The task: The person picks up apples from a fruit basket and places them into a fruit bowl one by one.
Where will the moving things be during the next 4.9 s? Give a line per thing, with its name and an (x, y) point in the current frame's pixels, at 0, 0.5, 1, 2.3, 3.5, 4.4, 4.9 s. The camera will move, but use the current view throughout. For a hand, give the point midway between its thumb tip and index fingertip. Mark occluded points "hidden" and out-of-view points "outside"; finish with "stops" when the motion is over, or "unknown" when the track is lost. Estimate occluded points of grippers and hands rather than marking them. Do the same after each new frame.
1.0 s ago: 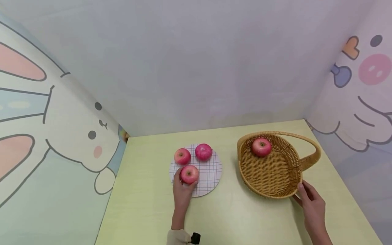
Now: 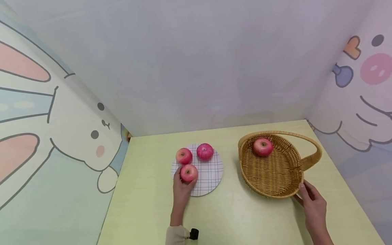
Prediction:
left hand: (189, 174) (188, 174) (188, 174) (193, 169) (240, 168) (262, 159) (266, 150)

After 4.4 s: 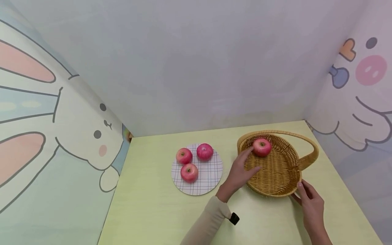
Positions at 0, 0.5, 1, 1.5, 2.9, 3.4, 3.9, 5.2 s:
red apple: (262, 148) (262, 148) (263, 147) (263, 147) (265, 149) (266, 151) (263, 156) (245, 171)
left hand: (260, 158) (264, 149) (266, 146) (266, 144) (268, 150) (270, 152) (267, 156) (247, 173)

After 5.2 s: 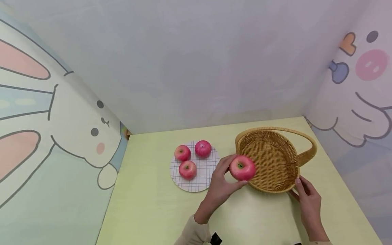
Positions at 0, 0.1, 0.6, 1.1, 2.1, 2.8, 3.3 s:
red apple: (243, 168) (240, 169) (226, 167) (217, 168) (210, 167) stops
left hand: (245, 170) (242, 171) (227, 169) (218, 169) (210, 168) stops

